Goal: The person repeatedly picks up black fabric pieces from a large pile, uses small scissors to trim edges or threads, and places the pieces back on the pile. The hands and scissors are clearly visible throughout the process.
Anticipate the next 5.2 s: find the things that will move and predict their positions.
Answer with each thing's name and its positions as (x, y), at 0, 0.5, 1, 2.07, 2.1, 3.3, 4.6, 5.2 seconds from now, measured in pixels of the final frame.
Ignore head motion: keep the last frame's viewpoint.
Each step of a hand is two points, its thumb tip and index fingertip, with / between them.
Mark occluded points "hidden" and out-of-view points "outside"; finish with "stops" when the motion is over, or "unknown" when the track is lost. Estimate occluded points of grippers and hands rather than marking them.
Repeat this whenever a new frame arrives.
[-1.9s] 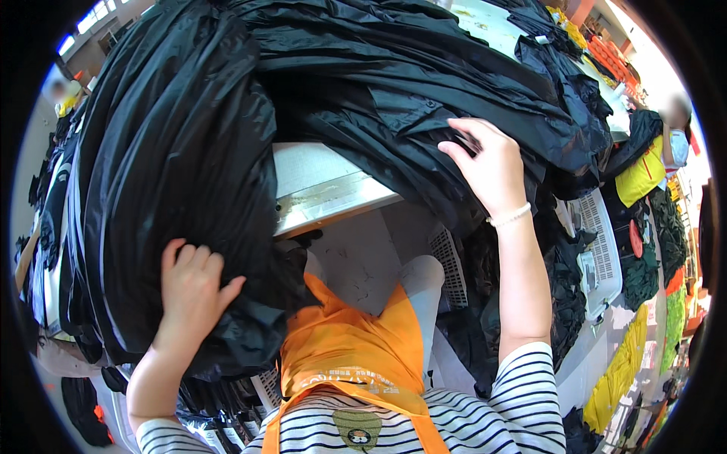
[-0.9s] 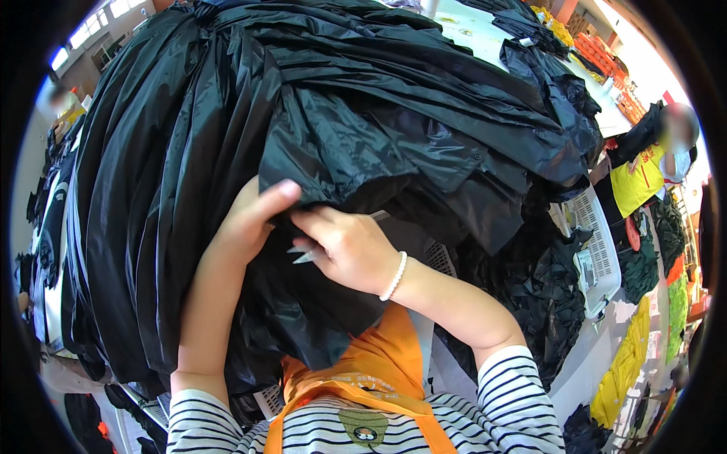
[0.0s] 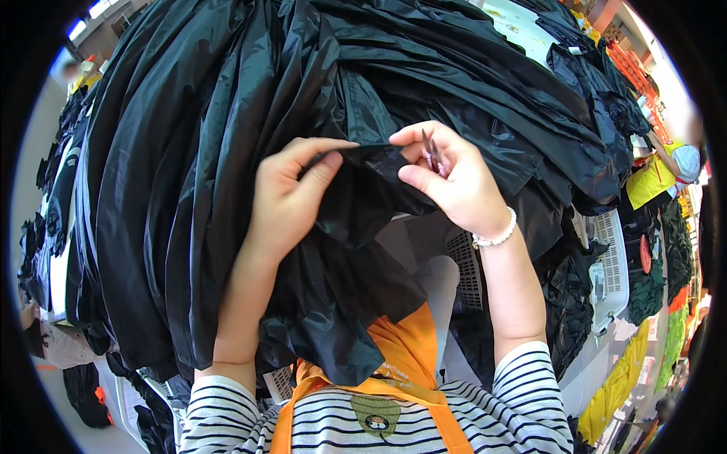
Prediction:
small pink thread snips: (433, 153) (429, 165) (426, 181) (400, 173) (400, 173) (416, 175) (409, 237) (377, 250)
black fabric piece: (363, 159) (360, 158) (366, 166) (361, 172) (361, 172) (372, 168) (352, 173) (340, 175)
left hand: (339, 156)/(352, 146) (359, 149)/(352, 164) (358, 144)/(357, 164) (360, 153)/(364, 166) (359, 152)/(364, 166) (366, 157)/(365, 163) (315, 220)/(317, 223) (305, 225)/(315, 220)
right hand: (401, 174)/(395, 144) (397, 162)/(396, 153) (404, 188)/(427, 164) (383, 176)/(399, 167) (383, 175)/(398, 166) (397, 181)/(401, 174) (389, 226)/(389, 208) (362, 251)/(357, 234)

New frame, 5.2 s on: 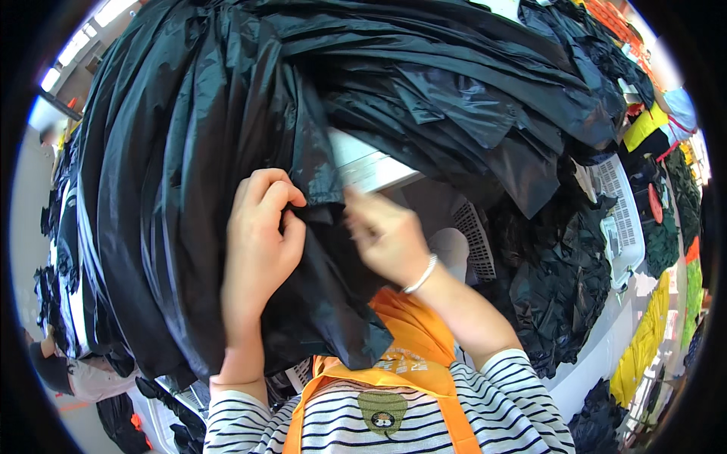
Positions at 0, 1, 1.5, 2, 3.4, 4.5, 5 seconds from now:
small pink thread snips: (363, 227) (468, 180) (413, 260) (489, 327) (507, 322) (489, 319) (515, 314)
black fabric piece: (312, 159) (260, 136) hidden hidden hidden hidden hidden
black fabric piece: (415, 148) (413, 141) (375, 251) (413, 269) (468, 248) (456, 262) (459, 260)
left hand: (283, 212)/(290, 205) (307, 218)/(307, 196) (347, 227)/(358, 208) (379, 210)/(383, 184) (440, 297)/(457, 291) (440, 340)/(462, 324) (440, 321)/(459, 311)
right hand: (350, 230)/(341, 213) (446, 172)/(455, 162) (388, 257)/(392, 237) (462, 311)/(467, 307) (489, 297)/(501, 295) (478, 328)/(493, 315) (476, 329)/(496, 302)

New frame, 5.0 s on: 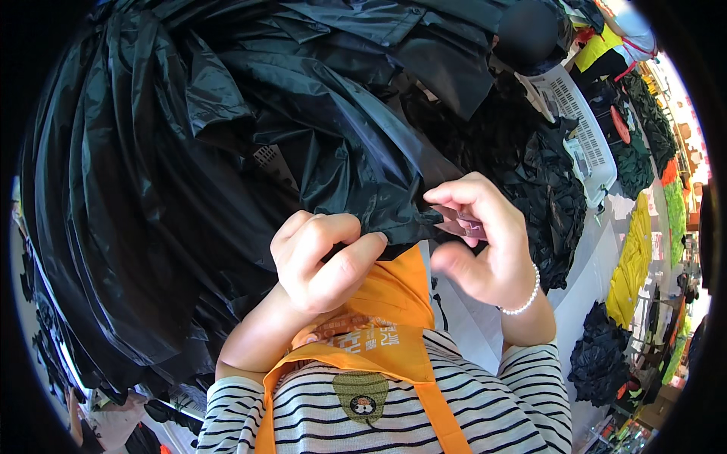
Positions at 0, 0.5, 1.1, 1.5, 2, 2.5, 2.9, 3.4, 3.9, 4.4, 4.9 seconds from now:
small pink thread snips: (460, 224) (477, 208) (460, 168) (450, 170) (468, 238) (467, 231) (429, 230) (422, 169) (414, 118) (406, 80) (433, 57)
black fabric piece: (369, 170) (391, 175) (399, 163) (396, 162) (396, 147) (379, 163) (371, 168) (357, 156) (223, 171) (246, 141) hidden
black fabric piece: hidden hidden hidden hidden hidden hidden hidden hidden (341, 58) (339, 53) (294, 108)
left hand: (369, 251)/(382, 232) (402, 167)/(416, 179) (402, 153)/(416, 167) (408, 169)/(414, 178) (370, 209)/(371, 198) (370, 248)/(375, 238) (378, 246)/(367, 243) (415, 325)/(382, 289) (297, 210)/(275, 203) (370, 82)/(380, 100) (258, 189)/(261, 207)
right hand: (414, 253)/(430, 212) (453, 179)/(446, 166) (445, 176)/(458, 151) (435, 176)/(450, 156) (444, 202)/(444, 190) (412, 238)/(417, 206) (396, 233)/(399, 227) (406, 191)/(410, 154) (342, 166)/(341, 152) (407, 81)/(397, 59) (420, 52)/(410, 40)

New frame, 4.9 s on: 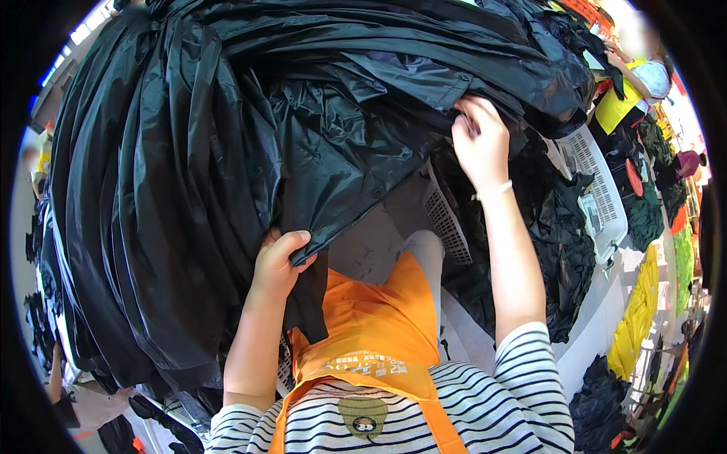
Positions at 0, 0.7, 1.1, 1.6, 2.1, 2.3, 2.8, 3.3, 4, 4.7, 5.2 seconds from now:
small pink thread snips: (470, 125) (422, 133) (429, 119) (436, 121) (415, 142) (427, 151) (412, 167) (416, 148) (399, 154) (395, 151) (388, 152)
black fabric piece: (346, 165) (321, 170) (307, 173) (320, 166) (352, 161) (354, 156) (351, 154) (351, 147) (359, 157) (353, 160) (350, 164)
left hand: (300, 231)/(301, 248) (236, 222)/(234, 273) (243, 212)/(249, 266) (309, 329)/(319, 340) (362, 118)/(371, 116) (348, 115)/(363, 124) (347, 125)/(363, 111) (376, 159)/(379, 143) (367, 135)/(366, 134) (365, 122)/(363, 126) (364, 122)/(362, 126)
right hand: (459, 119)/(451, 107) (387, 136)/(387, 132) (392, 123)/(390, 123) (403, 134)/(391, 116) (378, 148)/(403, 121) (392, 144)/(391, 137) (379, 157)/(384, 146) (382, 142)/(391, 133) (391, 162)/(398, 147) (386, 156)/(391, 146) (377, 157)/(380, 147)

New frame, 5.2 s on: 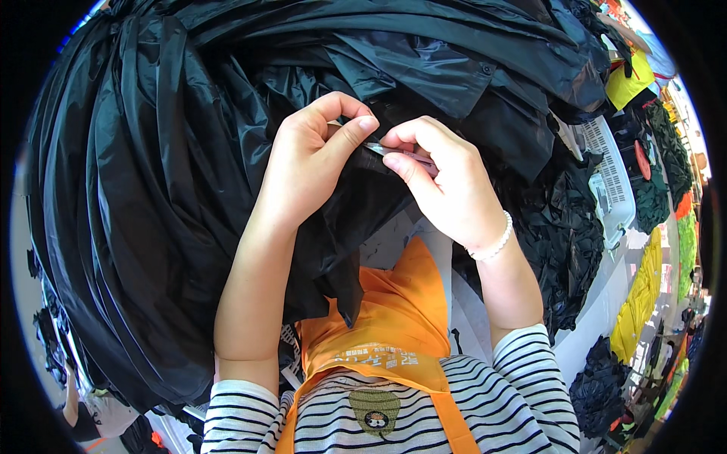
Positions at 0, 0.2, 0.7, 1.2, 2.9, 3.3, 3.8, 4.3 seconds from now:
small pink thread snips: (403, 155) (407, 157) (470, 169) (440, 228) (615, 444) outside hidden hidden
black fabric piece: (358, 176) (358, 176) (349, 147) (357, 152) (308, 125) (325, 120) (319, 133) (342, 150)
left hand: (372, 118)/(369, 122) (372, 118)/(368, 123) (415, 309)/(403, 290) (351, 189)/(354, 201) (364, 191)/(337, 181) (366, 180)/(348, 178) (336, 168)/(340, 170) (365, 174)/(392, 142)
right hand: (390, 162)/(393, 148) (393, 164)/(399, 147) (430, 155)/(437, 150) (408, 196)/(410, 185) (561, 417)/(579, 412) (514, 453)/(524, 445) outside outside

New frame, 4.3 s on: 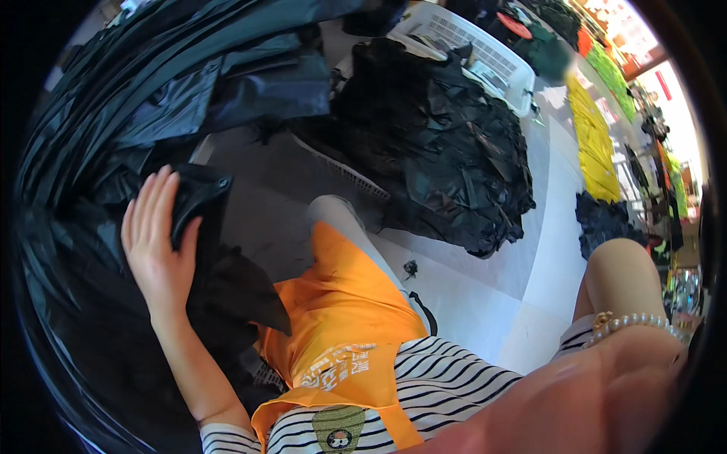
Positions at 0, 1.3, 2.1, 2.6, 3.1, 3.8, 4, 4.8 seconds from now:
small pink thread snips: hidden hidden (252, 48) (276, 183) (382, 210) (369, 169) (361, 153) (319, 192)
black fabric piece: (182, 204) (115, 277) (110, 256) (143, 267) stops
black fabric piece: (267, 91) (271, 102) (255, 110) (257, 72) (272, 166) (258, 162) stops
left hand: (186, 214)/(178, 180) (177, 258)/(156, 268) (163, 220)/(130, 198) (232, 250)/(244, 211) (248, 214)/(249, 200) (284, 234)/(278, 211) (263, 240)/(271, 222) (243, 219)/(264, 209)
right hand: (501, 397)/(484, 399) (238, 39)/(247, 30) (233, 90)/(225, 36) (284, 164)/(255, 148) (364, 193)/(357, 197) (327, 178)/(327, 170) (321, 167)/(319, 155) (313, 214)/(308, 175)

